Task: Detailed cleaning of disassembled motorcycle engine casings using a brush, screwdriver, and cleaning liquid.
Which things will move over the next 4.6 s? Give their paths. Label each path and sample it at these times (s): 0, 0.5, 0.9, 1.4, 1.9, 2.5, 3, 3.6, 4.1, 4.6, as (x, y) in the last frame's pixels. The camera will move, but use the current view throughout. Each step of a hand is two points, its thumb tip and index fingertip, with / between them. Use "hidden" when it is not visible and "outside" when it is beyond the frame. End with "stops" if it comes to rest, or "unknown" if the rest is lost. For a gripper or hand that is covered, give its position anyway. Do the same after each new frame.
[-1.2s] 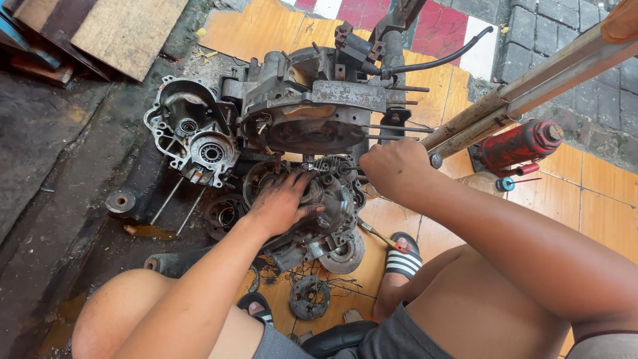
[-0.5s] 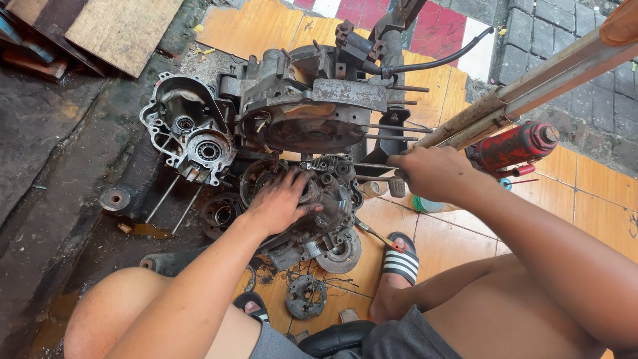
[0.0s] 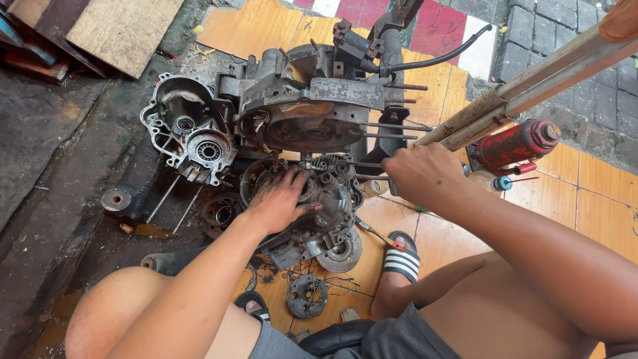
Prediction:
metal T-handle socket wrench: (373, 166) (363, 166) (365, 160) (371, 158) (398, 168) (447, 169) (474, 180) (476, 170) (468, 170) (460, 180)
left hand: (318, 206)/(310, 174) (319, 206)/(310, 176) (318, 207)/(310, 177) (319, 206)/(310, 175) (334, 202)/(332, 171) (338, 169)/(336, 171) (342, 167)/(342, 168) (345, 173)/(342, 171) stops
right hand: (405, 175)/(409, 179) (387, 177)/(394, 184) (394, 166)/(398, 170) (396, 161)/(394, 163) (421, 169)/(416, 168) (470, 178)/(467, 177) (503, 188)/(497, 185) (498, 177)/(494, 171) (490, 176)/(486, 168) (483, 185)/(477, 184)

